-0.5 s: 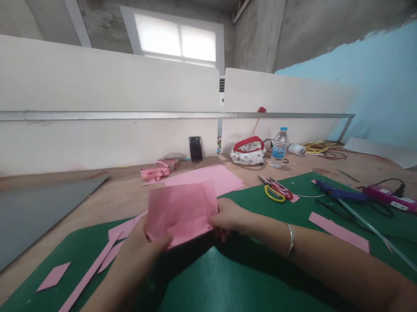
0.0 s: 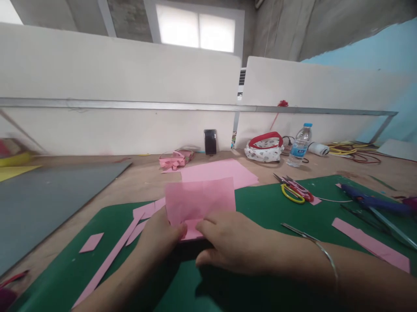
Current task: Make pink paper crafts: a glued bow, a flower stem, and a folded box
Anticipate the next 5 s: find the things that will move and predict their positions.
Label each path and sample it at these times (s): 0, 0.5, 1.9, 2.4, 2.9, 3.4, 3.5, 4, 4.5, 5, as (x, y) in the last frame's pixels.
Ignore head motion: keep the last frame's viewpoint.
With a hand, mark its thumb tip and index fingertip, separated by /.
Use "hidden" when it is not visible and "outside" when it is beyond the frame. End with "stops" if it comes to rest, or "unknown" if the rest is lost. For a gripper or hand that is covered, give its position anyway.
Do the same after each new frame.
partly folded pink paper box: (199, 206) (200, 212) (205, 214) (206, 217) (206, 220) (198, 218) (198, 212) (199, 203) (199, 196) (200, 191)
right hand: (197, 255)/(205, 237) (210, 246)/(208, 246) (207, 255)/(194, 262) (211, 260)/(194, 270) (208, 267)/(195, 278) (206, 252)/(201, 264) (207, 241)/(205, 251) (215, 232)/(213, 234) (193, 223)/(201, 225) (198, 213)/(195, 223)

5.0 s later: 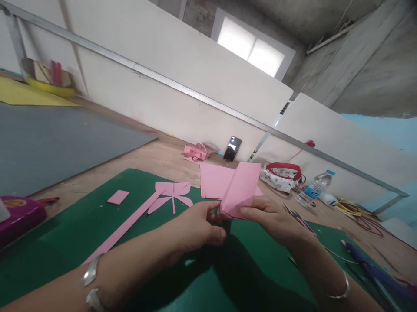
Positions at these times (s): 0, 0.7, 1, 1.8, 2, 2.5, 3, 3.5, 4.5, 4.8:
partly folded pink paper box: (240, 192) (229, 176) (229, 177) (226, 179) (224, 176) (223, 179) (227, 181) (224, 180) (219, 184) (218, 179)
left hand: (228, 235)/(232, 210) (209, 191)/(202, 174) (208, 187)/(206, 179) (222, 191)/(212, 192) (219, 195)/(214, 196) (217, 194)/(215, 193) unknown
right hand: (237, 211)/(230, 219) (238, 206)/(234, 200) (242, 203)/(236, 199) (247, 187)/(236, 187) (251, 191)/(237, 185) (236, 202)/(235, 194) (240, 207)/(238, 200) (240, 199)/(240, 193) (232, 197)/(239, 197) (231, 201)/(239, 197)

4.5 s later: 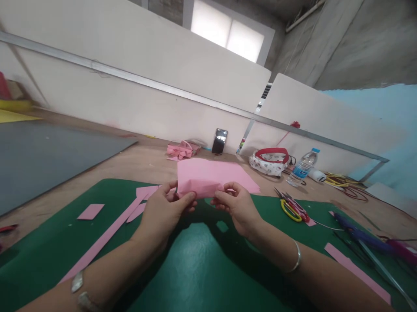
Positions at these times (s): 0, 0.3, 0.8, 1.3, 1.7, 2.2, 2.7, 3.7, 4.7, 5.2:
partly folded pink paper box: (201, 179) (200, 174) (201, 172) (212, 178) (208, 187) (221, 191) (224, 194) (219, 195) (209, 192) (207, 192)
left hand: (197, 194)/(188, 184) (197, 195)/(180, 181) (197, 194)/(180, 174) (201, 205)/(198, 176) (209, 211)/(217, 209) (213, 220)/(221, 219) (218, 220)/(216, 186) (217, 226)/(235, 201) (219, 227)/(231, 208) (218, 226)/(228, 208)
right hand: (213, 191)/(223, 190) (214, 195)/(223, 190) (213, 195)/(222, 185) (218, 197)/(216, 182) (217, 197)/(215, 187) (230, 211)/(242, 223) (231, 209)/(239, 224) (229, 204)/(237, 220) (228, 228)/(233, 232) (228, 230)/(231, 229)

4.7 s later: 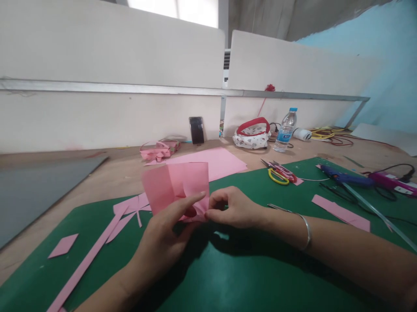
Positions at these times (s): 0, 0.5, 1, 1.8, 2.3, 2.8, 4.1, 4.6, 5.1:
left hand: (197, 219)/(205, 198) (197, 218)/(203, 197) (193, 218)/(195, 200) (196, 216)/(197, 202) (196, 221)/(204, 201) (202, 224)/(210, 224) (197, 217)/(199, 219) (197, 222)/(200, 221) (200, 229)/(202, 223)
right hand: (208, 217)/(213, 219) (209, 218)/(211, 217) (204, 229)/(207, 221) (208, 212)/(209, 216) (208, 216)/(210, 221) (213, 226)/(219, 226) (200, 229)/(208, 225) (202, 230)/(212, 228) (207, 228)/(207, 223)

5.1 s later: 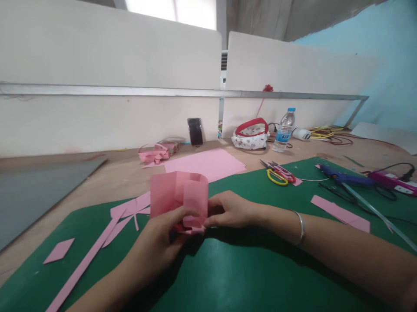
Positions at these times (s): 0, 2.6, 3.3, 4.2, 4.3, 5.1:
partly folded pink paper box: (181, 198) (198, 194) (200, 198) (203, 190) (203, 192) (195, 193)
left hand: (197, 232)/(199, 226) (192, 215)/(197, 215) (191, 205)/(187, 220) (198, 207)/(198, 200) (198, 207)/(199, 201) (190, 211)/(184, 217)
right hand: (205, 231)/(204, 226) (198, 220)/(200, 223) (205, 234)/(202, 234) (195, 232)/(192, 225) (195, 229)/(191, 225) (195, 231)/(187, 204)

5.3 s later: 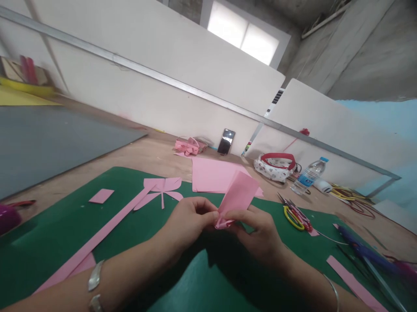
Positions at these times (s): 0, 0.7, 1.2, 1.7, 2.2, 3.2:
partly folded pink paper box: (236, 198) (242, 194) stops
right hand: (227, 224)/(222, 223) (233, 216)/(230, 222) (236, 215)/(234, 220) (236, 215)/(233, 218) (231, 220)/(229, 220) (237, 220)/(232, 208)

